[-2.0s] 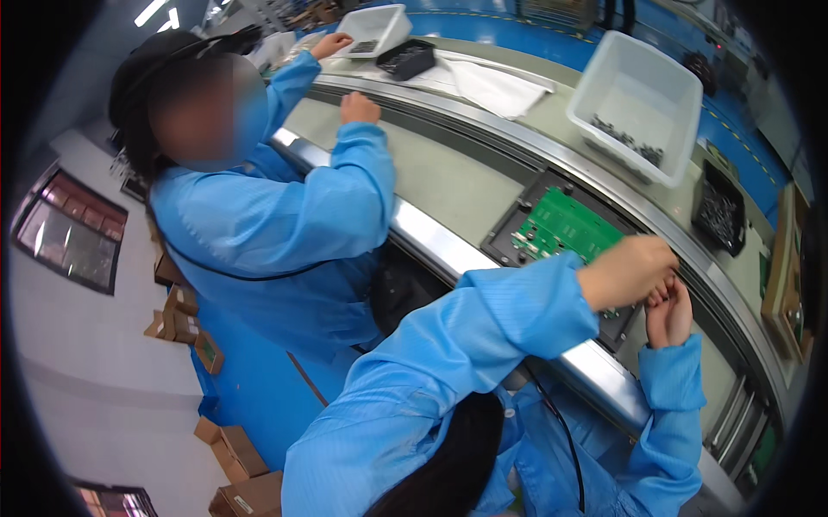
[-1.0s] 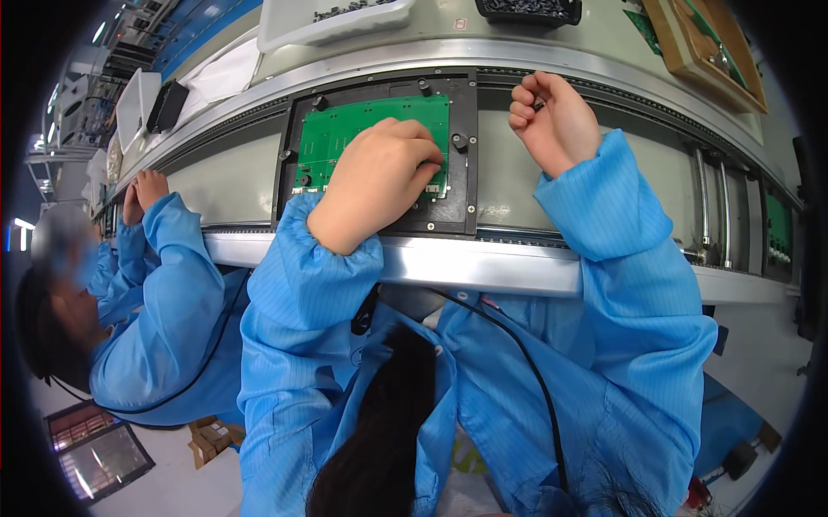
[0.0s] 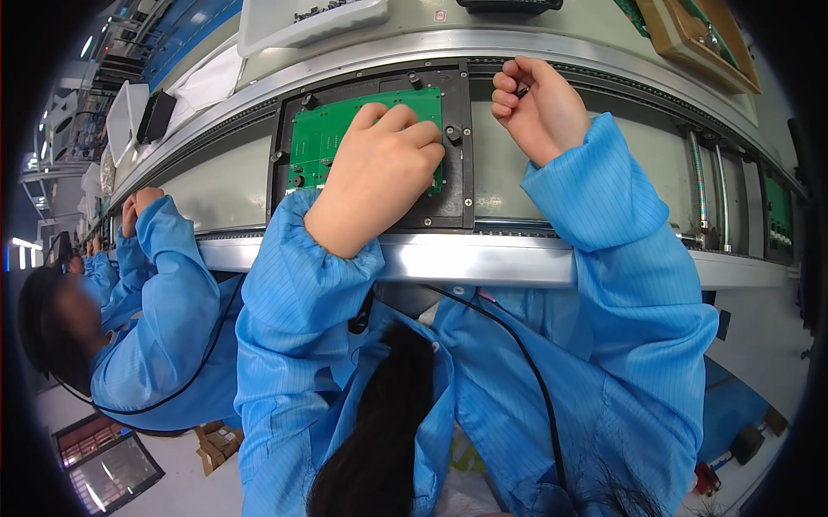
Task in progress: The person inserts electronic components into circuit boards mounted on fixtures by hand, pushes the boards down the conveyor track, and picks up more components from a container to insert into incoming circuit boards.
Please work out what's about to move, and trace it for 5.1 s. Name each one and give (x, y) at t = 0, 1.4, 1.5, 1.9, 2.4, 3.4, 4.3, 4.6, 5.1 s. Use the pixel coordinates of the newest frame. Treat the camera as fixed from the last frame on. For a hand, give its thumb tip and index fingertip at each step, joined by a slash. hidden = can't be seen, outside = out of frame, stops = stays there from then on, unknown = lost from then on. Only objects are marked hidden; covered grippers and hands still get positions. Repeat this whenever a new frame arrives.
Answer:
handful of small black capacitors: (521, 89) (484, 91) (481, 96) (479, 105) (493, 87) (497, 92) stops
left hand: (425, 161)/(428, 150) (448, 105)/(457, 86) (455, 104)/(465, 85) (455, 109)/(455, 91) (385, 160)/(391, 147) (411, 159)/(413, 153) (428, 163)/(428, 159) (432, 160)/(431, 159) (429, 164)/(435, 161)
right hand: (516, 61)/(507, 68) (517, 42)/(446, 55) (517, 46)/(440, 60) (499, 48)/(424, 73) (511, 35)/(451, 50) (513, 41)/(454, 51) (516, 41)/(457, 49) (532, 43)/(460, 45) (514, 42)/(458, 51)

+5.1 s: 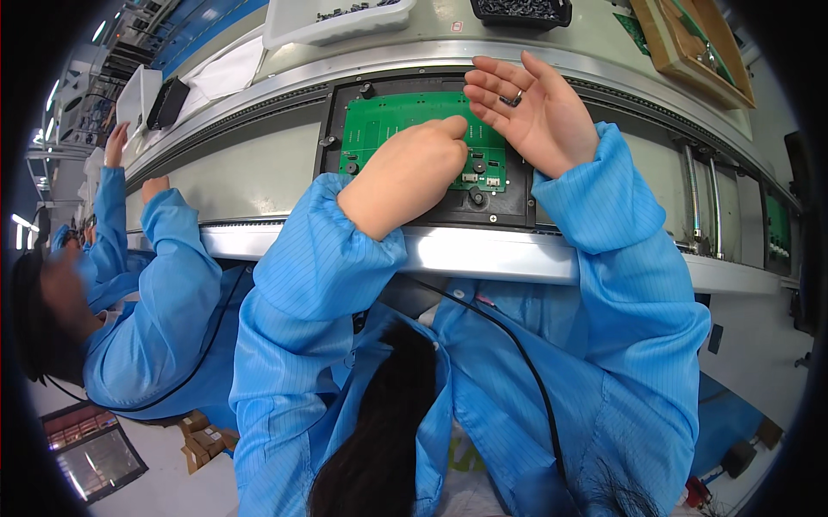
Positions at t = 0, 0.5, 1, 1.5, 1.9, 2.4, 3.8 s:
left hand: (441, 161)/(446, 159) (416, 149)/(421, 144) (427, 145)/(433, 140) (481, 112)/(492, 98) (428, 122)/(432, 108) (419, 154)/(421, 151) (409, 148)/(412, 146)
right hand: (525, 51)/(473, 58) (521, 56)/(480, 62) (519, 56)/(477, 63) (528, 57)/(456, 72) (527, 51)/(458, 68) unknown

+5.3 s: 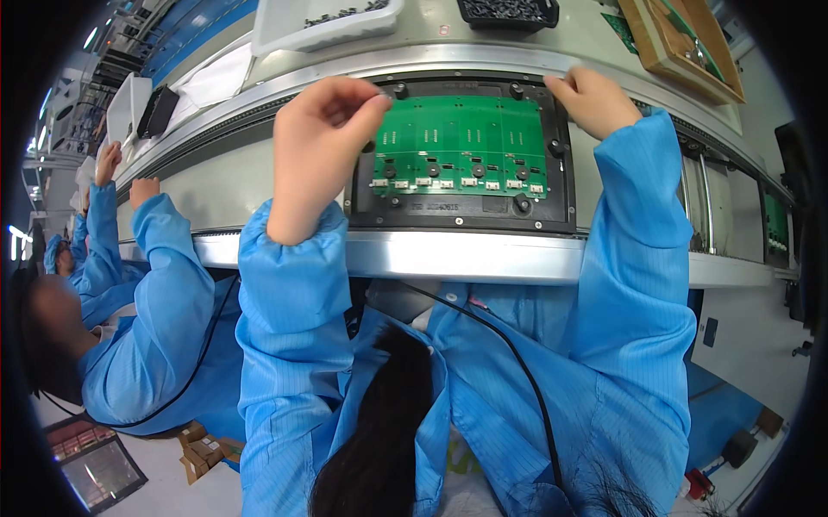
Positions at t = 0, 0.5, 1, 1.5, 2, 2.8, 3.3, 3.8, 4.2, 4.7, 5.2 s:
green circuit board on black fixture: (461, 150) (461, 150) (461, 150) (461, 150) (461, 150) (461, 150) (461, 150) (445, 148) (446, 143) stops
left hand: (383, 107)/(385, 100) (327, 143)/(329, 130) (366, 159)/(367, 152) (385, 160)/(387, 158) (383, 159)/(384, 155) (386, 156)/(389, 152) (387, 160)/(386, 160) (380, 169)/(384, 156) (392, 185)/(390, 157) (371, 192)/(352, 163) (358, 197)/(345, 172)
right hand: (546, 79)/(569, 97) (543, 101)/(549, 113) (566, 94)/(558, 97) (575, 86)/(560, 91) (577, 81)/(556, 87) unknown

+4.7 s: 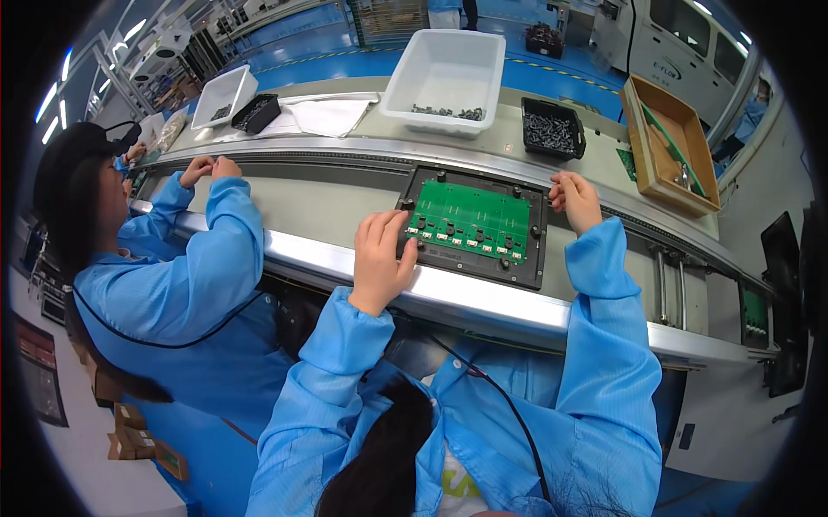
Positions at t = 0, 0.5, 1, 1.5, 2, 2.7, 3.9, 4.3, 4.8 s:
left hand: (414, 243)/(409, 217) (402, 246)/(400, 224) (382, 241)/(382, 228) (378, 241)/(381, 232) (389, 238)/(389, 230) (388, 243)/(387, 231) (431, 224)/(433, 223) (432, 222)/(430, 223) (452, 226)/(453, 224)
right hand: (561, 176)/(550, 180) (552, 180)/(542, 180) (536, 184)/(526, 186) (539, 185)/(528, 184) (567, 175)/(558, 176) (577, 175)/(568, 175) (571, 166)/(559, 165) (568, 167)/(557, 164) (562, 164)/(552, 162)

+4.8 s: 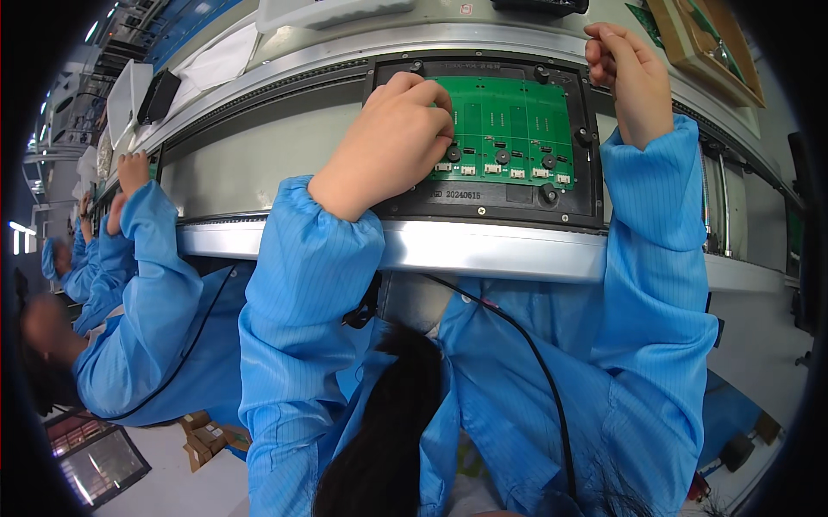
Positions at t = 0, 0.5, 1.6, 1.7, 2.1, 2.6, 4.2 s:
left hand: (443, 136)/(444, 132) (446, 136)/(447, 133) (322, 80)/(325, 68) (323, 80)/(325, 69) unknown
right hand: (601, 28)/(581, 24) (593, 29)/(574, 27) (531, 132)/(523, 124) (539, 134)/(532, 127) (536, 144)/(530, 138) (534, 140)/(531, 134) (603, 155)/(601, 152)

